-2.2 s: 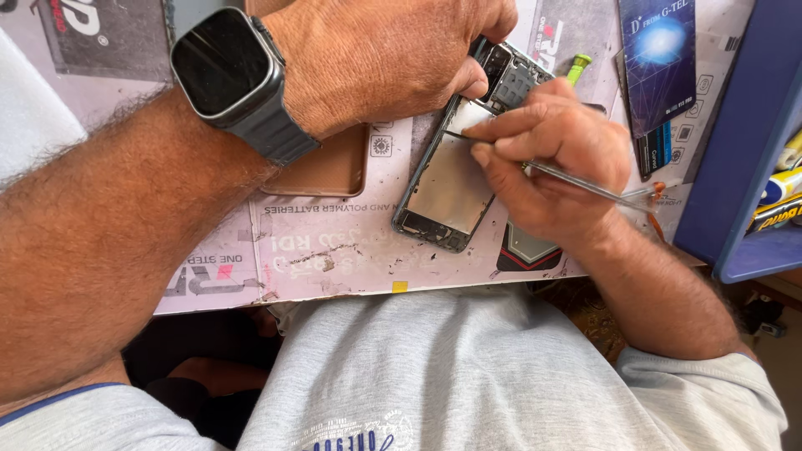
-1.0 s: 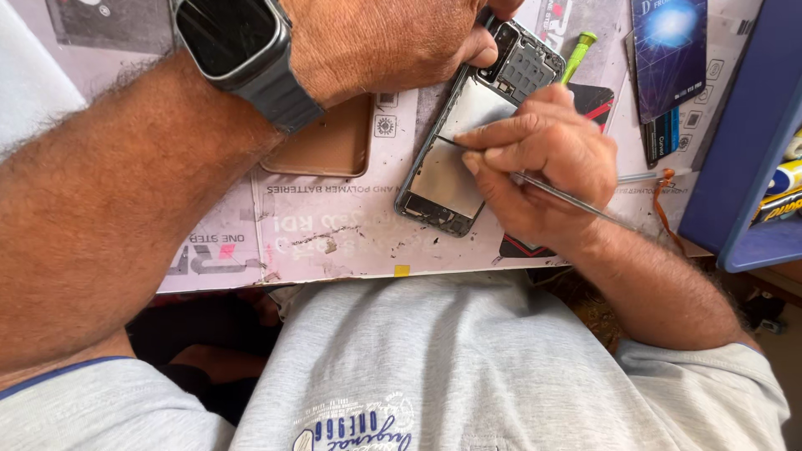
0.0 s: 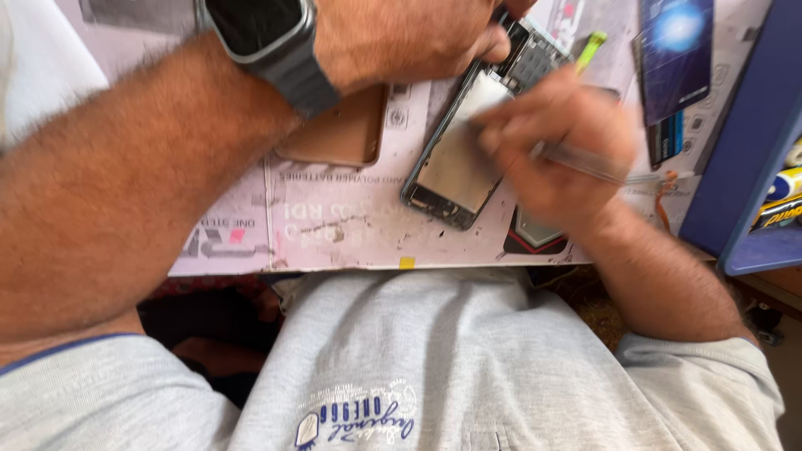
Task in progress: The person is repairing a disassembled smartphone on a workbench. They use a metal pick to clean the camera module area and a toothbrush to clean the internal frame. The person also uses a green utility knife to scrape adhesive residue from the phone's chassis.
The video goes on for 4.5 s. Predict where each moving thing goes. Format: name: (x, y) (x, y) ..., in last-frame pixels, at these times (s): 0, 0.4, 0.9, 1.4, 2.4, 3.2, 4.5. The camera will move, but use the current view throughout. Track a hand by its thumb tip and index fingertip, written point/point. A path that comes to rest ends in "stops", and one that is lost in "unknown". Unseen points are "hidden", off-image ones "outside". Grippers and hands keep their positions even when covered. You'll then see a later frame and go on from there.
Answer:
metal tweezers: (561, 154) (553, 155) (565, 139) (528, 168) (538, 154) (516, 179) (706, 143)
left hand: (514, 48)/(494, 18) (509, 56)/(502, 16) (510, 53)/(506, 9) (499, 42)/(479, 7) (509, 49)/(513, 5) (508, 48)/(509, 9) outside
right hand: (487, 129)/(516, 139) (491, 134)/(519, 142) (494, 108)/(527, 122) (497, 125)/(526, 135) (507, 103)/(527, 121) (513, 106)/(524, 133) (669, 73)/(736, 69)

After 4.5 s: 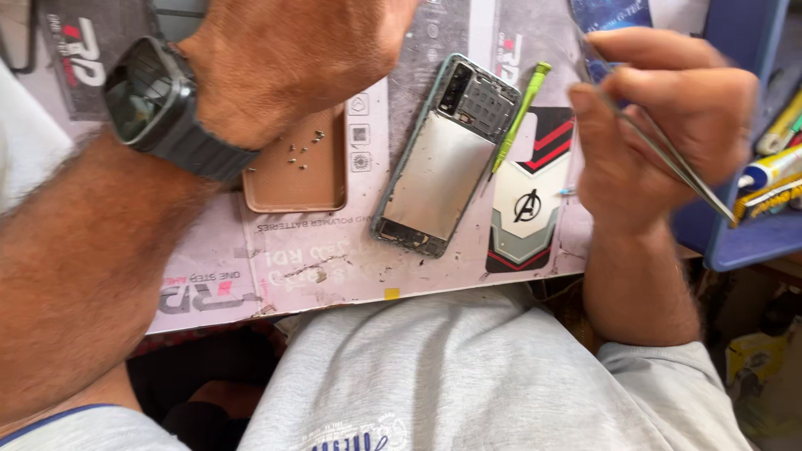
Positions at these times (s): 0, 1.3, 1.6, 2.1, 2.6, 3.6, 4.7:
metal tweezers: (652, 135) (451, 128) stops
left hand: (389, 26)/(382, 21) (466, 120)/(469, 114) (474, 107)/(505, 92) (452, 126)/(494, 88) (416, 163)/(444, 119) (431, 244)/(378, 152) (401, 222)/(363, 172)
right hand: (572, 88)/(634, 76) (655, 302)/(670, 288) (552, 274)/(574, 271) (643, 267)/(670, 259) (580, 260)/(596, 261) (522, 209)/(538, 211) (776, 158)/(786, 154)

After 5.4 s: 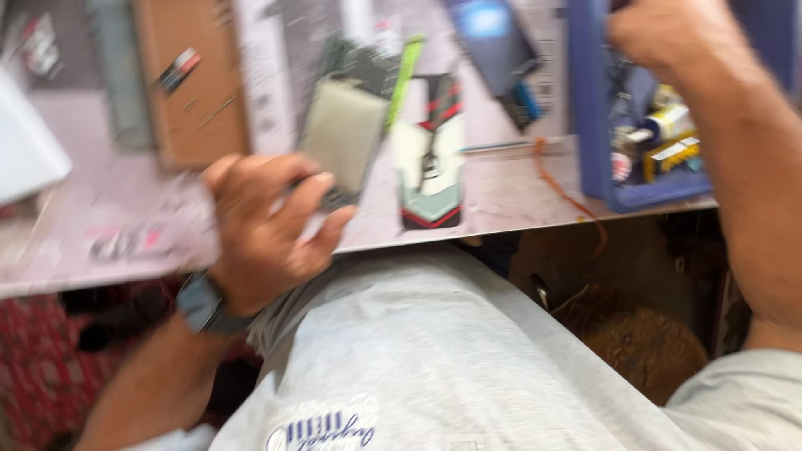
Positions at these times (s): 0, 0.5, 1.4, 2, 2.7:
blue toothbrush: (674, 23) outside (392, 118) (413, 96) (381, 81)
left hand: (349, 212)/(322, 184) (339, 213)/(316, 177) (339, 226)/(324, 189) (336, 225)/(323, 192) (335, 216)/(324, 189)
right hand: (608, 38)/(611, 46) (615, 40)/(618, 31) (421, 128)/(407, 120) (414, 106)/(425, 99) (398, 94)/(375, 92)

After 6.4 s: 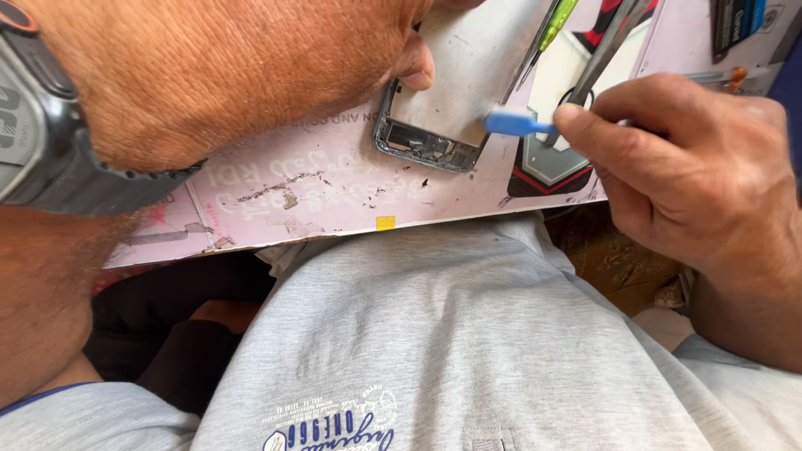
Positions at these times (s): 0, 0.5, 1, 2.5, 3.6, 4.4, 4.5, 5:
disassembled smartphone: (474, 44) (464, 33) (456, 48) (456, 48) (510, 45) (527, 75) (526, 77) (522, 117)
metal tweezers: (604, 53) (604, 53) (604, 53) (567, 151) (699, 72) stops
blue toothbrush: (620, 128) (587, 139) (637, 51) (722, 83) stops
small lime-green screwdriver: (560, 15) (560, 15) (560, 15) (542, 42) outside stops
left hand: (417, 86)/(415, 27) (418, 87)/(447, 13) (415, 102)/(454, 31) (415, 205)/(404, 94) (468, 62)/outside outside outside (473, 11)/outside
right hand: (587, 145)/(553, 135) (571, 111)/(551, 92) (619, 53)/(611, 30) (543, 33)/(567, 3) outside (593, 90)/(426, 40) (596, 104)/(425, 20) (550, 148)/outside

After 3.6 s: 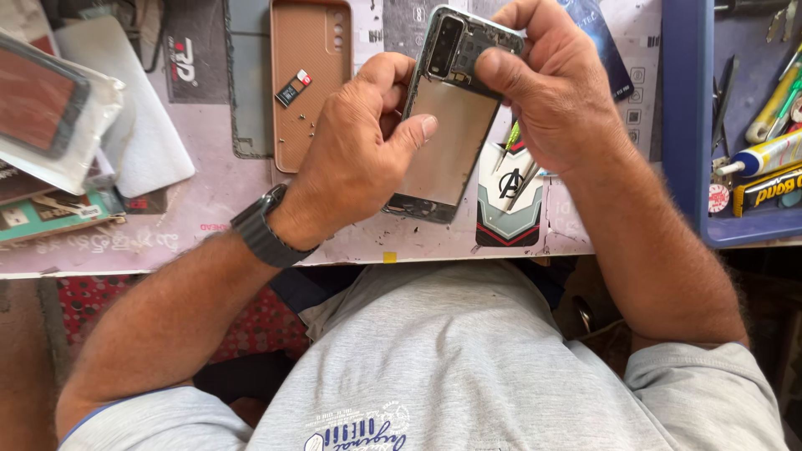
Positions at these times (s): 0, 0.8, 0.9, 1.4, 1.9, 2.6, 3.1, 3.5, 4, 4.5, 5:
disassembled smartphone: (454, 115) (462, 126) (462, 128) (463, 147) (462, 152) (462, 154) (464, 157) (462, 158) (464, 157) (466, 159) (461, 152)
left hand: (432, 123)/(423, 80) (442, 72)/(461, 24) (438, 77)/(450, 37) (427, 97)/(426, 61) (426, 107)/(423, 68) (428, 109)/(410, 80) (422, 104)/(409, 82) (426, 108)/(419, 83) (424, 105)/(425, 85) (430, 128)/(441, 88) (440, 138)/(449, 100)
right hand: (494, 64)/(493, 37) (492, 127)/(416, 122) (493, 132)/(415, 114) (473, 154)/(424, 88) (474, 151)/(418, 91) (472, 154)/(413, 96) (471, 155)/(414, 98) (467, 152)/(411, 104) (466, 149)/(412, 104) (474, 142)/(413, 107) (479, 119)/(408, 114)

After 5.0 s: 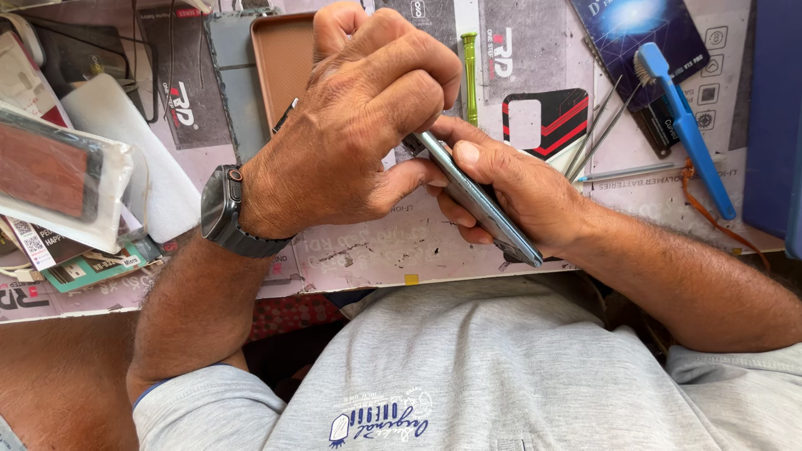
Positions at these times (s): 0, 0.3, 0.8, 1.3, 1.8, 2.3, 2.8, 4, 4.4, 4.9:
disassembled smartphone: (457, 175) (452, 172) (447, 171) (452, 183) (450, 173) (477, 190) (477, 203) (460, 202) (463, 201) (465, 191)
left hand: (430, 163)/(424, 131) (425, 161)/(431, 132) (423, 163)/(429, 142) (459, 193)/(475, 171) (478, 227)/(499, 211) (458, 160)/(411, 100) (442, 167)/(415, 130) (431, 161)/(391, 133) (419, 148)/(388, 129) (430, 143)/(422, 135)
right hand: (467, 143)/(407, 126) (466, 140)/(405, 124) (456, 140)/(424, 170) (452, 148)/(423, 165) (456, 149)/(421, 148) (490, 205)/(420, 111) (480, 208)/(422, 124) (463, 190)/(411, 131) (467, 187)/(412, 129) (470, 176)/(415, 133)

